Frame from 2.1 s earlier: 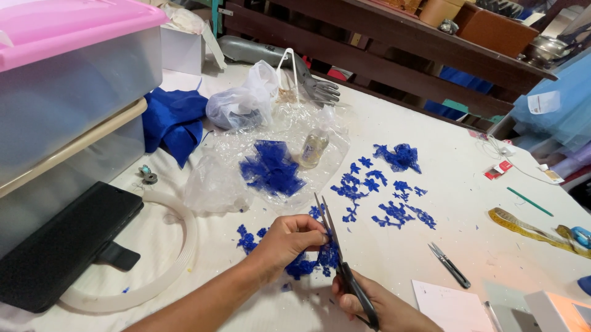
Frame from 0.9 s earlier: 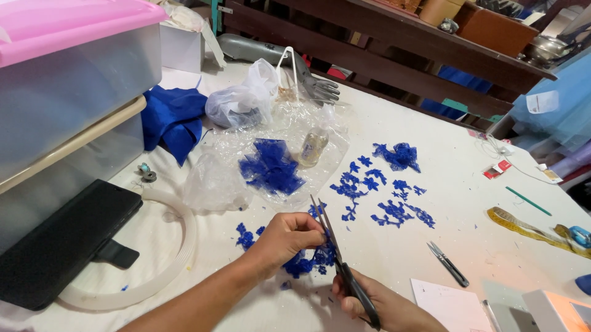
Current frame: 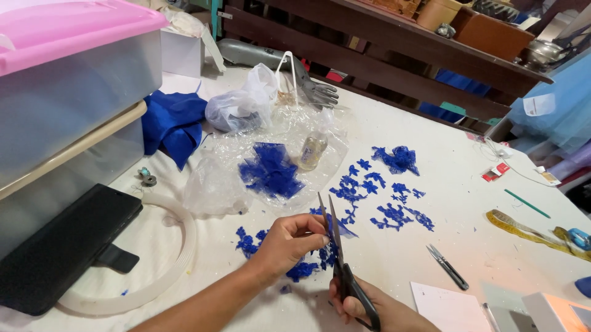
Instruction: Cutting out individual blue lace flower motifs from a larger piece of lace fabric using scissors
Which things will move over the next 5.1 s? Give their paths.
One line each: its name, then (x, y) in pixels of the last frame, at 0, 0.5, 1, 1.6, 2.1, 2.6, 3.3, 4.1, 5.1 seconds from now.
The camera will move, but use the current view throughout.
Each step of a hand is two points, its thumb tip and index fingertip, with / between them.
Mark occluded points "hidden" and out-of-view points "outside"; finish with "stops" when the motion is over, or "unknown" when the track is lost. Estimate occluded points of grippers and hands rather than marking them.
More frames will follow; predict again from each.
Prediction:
black-handled scissors: (342, 265) (340, 264) (341, 265) (335, 274) (344, 277) (347, 270) (387, 233) (382, 174) (388, 182)
blue lace fabric piece being trimmed: (314, 257) (316, 260) (313, 263) (306, 260) (302, 268) (313, 267) (309, 248) (314, 250) (305, 245)
left hand: (327, 239)/(324, 240) (329, 243)/(327, 244) (332, 247)/(324, 235) (315, 217)/(334, 227) (311, 201)/(326, 214) (328, 258)/(326, 256) (315, 228)/(309, 232) (332, 264)/(341, 239) (319, 228)/(315, 229)
right hand: (344, 296)/(327, 297) (340, 296)/(325, 296) (338, 295)/(324, 296) (342, 306)/(324, 305) (352, 311)/(335, 302) (361, 302)/(333, 308) (373, 253)/(359, 259) (354, 221)/(360, 205) (373, 208)/(376, 209)

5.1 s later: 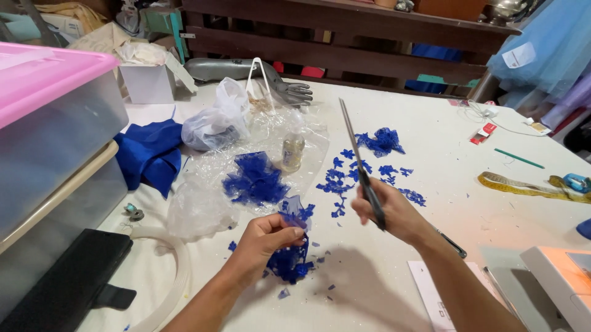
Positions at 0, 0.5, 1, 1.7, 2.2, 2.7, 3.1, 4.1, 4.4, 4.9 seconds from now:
black-handled scissors: (362, 172) (372, 268) (368, 259) (366, 258) (366, 258) (366, 259) (363, 260) stops
blue lace fabric piece being trimmed: (292, 250) (296, 253) (293, 255) (294, 259) (297, 260) (297, 263) (298, 264) (296, 256) stops
left hand: (302, 231)/(299, 233) (300, 227)/(293, 228) (296, 222)/(299, 222) (297, 225)/(299, 224) (297, 224)/(297, 223) (300, 225)/(300, 224) (302, 227)/(304, 227) (295, 220)/(299, 220) (296, 221)/(302, 221) (298, 223)/(304, 223)
right hand: (352, 201)/(357, 200) (369, 304)/(398, 297) (367, 289)/(388, 280) (374, 281)/(388, 271) (364, 283)/(388, 277) (364, 288)/(388, 280) (358, 293)/(384, 283) (367, 295)/(386, 286) (362, 297)/(388, 289) (359, 300)/(385, 290)

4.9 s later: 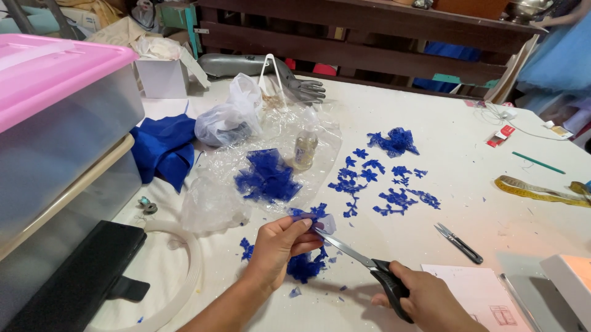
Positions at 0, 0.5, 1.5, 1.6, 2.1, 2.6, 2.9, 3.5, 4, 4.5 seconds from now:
left hand: (309, 221)/(315, 221) (308, 220)/(315, 221) (309, 221)/(316, 222) (309, 221)/(316, 221) (310, 223)/(317, 221) (313, 228)/(309, 220) (314, 230)/(306, 221) (316, 233)/(317, 225) (316, 233)/(316, 231) (320, 236)/(321, 234)
right hand: (369, 300)/(395, 292) (382, 298)/(393, 293) (367, 300)/(385, 292) (367, 300)/(386, 293) (368, 298)/(385, 295) (376, 304)/(401, 295) stops

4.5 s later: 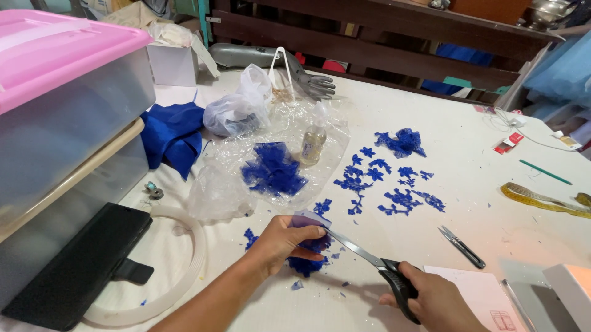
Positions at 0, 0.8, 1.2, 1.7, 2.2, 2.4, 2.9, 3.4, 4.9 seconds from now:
black-handled scissors: (382, 266) (374, 272) (373, 271) (373, 274) (378, 275) (381, 276) (381, 279) (379, 281) (374, 280)
left hand: (325, 231)/(326, 229) (330, 233)/(328, 230) (330, 233)/(328, 230) (324, 232)/(324, 232) (323, 227)/(320, 224) (323, 228)/(321, 226) (321, 233)/(326, 227) (320, 238)/(327, 232) (322, 249)/(330, 242)
right hand: (376, 299)/(404, 293) (373, 303)/(382, 302) (374, 302)/(383, 302) (376, 307)/(383, 306) (384, 309)/(384, 307) (394, 311)/(389, 311) (390, 306)/(381, 308) (387, 306)/(378, 305) (380, 310)/(381, 311)

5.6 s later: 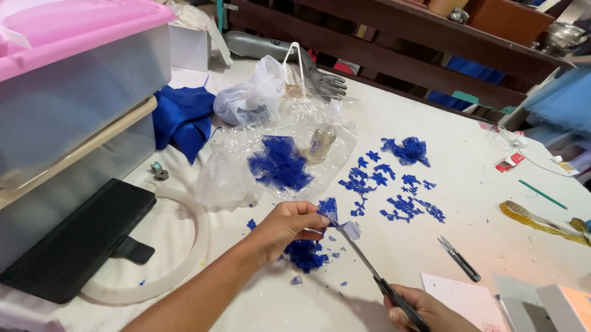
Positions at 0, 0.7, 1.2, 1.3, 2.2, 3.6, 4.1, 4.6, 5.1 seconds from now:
black-handled scissors: (378, 278) (373, 275) (370, 274) (370, 274) (370, 275) (376, 290) (377, 293) (378, 297) (380, 303)
blue lace fabric piece being trimmed: (307, 248) (310, 251) (310, 252) (310, 252) (309, 252) (310, 254) (310, 257) (311, 258) (316, 264)
left hand: (329, 220)/(321, 223) (331, 226)/(327, 227) (330, 226)/(326, 228) (331, 226)/(326, 228) (329, 227)/(325, 228) (327, 232)/(319, 230) (325, 236)/(317, 234) (324, 239)/(318, 237) (322, 251)/(317, 249)
right hand: (383, 304)/(383, 311) (375, 303)/(369, 304) (372, 306)/(373, 307) (371, 306)/(375, 308) (370, 302)/(375, 309) (388, 320)/(370, 313) (389, 319)/(373, 312) (391, 318)/(376, 315) (389, 331)/outside

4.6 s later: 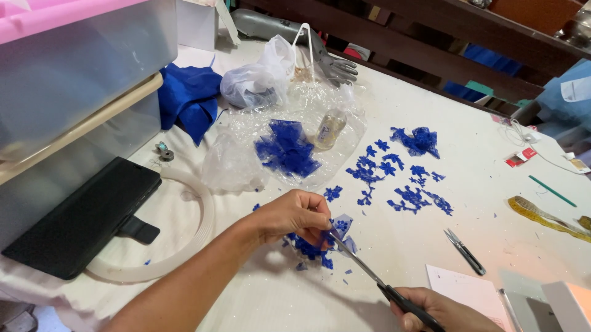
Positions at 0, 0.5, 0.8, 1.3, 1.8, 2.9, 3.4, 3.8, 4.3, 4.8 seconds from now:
black-handled scissors: (383, 287) (384, 293) (383, 292) (385, 294) (385, 294) (385, 271) (389, 269) (390, 267) (388, 261) (382, 260)
left hand: (331, 227)/(326, 224) (330, 239)/(325, 237) (329, 241)/(326, 241) (331, 241)/(327, 241) (329, 241)/(326, 241) (336, 233)/(339, 221) (335, 226)/(334, 221) (335, 222)/(334, 214) (336, 224)/(340, 210) (336, 222)/(340, 210)
right hand: (396, 309)/(379, 305) (394, 321)/(393, 323) (396, 324)/(402, 325) (399, 320)/(390, 321) (398, 320)/(392, 321) (399, 290)/(395, 302) (392, 304)/(405, 304) (382, 306)/(411, 298) (378, 298)/(405, 290) (373, 293)/(396, 286)

